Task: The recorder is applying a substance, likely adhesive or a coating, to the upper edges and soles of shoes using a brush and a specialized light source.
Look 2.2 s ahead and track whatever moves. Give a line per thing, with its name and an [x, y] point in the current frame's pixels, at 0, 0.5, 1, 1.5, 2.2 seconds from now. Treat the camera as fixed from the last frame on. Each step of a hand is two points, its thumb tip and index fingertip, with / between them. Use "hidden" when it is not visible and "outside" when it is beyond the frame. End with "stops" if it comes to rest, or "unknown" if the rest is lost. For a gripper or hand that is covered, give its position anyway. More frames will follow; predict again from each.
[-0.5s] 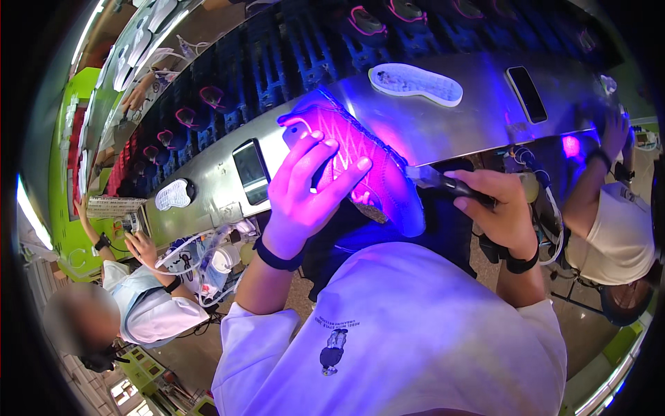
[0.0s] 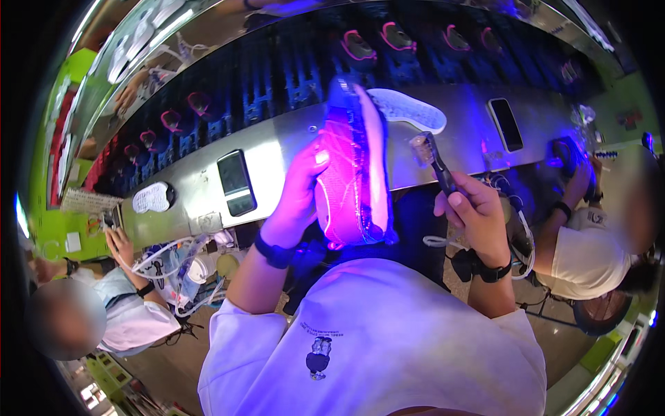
dark shoe with pink trim: [353, 166] [354, 175] [328, 156] [361, 157] [244, 89]
black-handled brush: [441, 172] [411, 128] [391, 215] [412, 166] [448, 158]
left hand: [324, 155]/[344, 136] [315, 170]/[347, 143] [303, 148]/[319, 124] [327, 144]/[357, 126] [251, 73]/[234, 70]
right hand: [450, 191]/[437, 170] [422, 152]/[421, 124] [403, 227]/[398, 200] [417, 186]/[415, 159] [449, 179]/[448, 162]

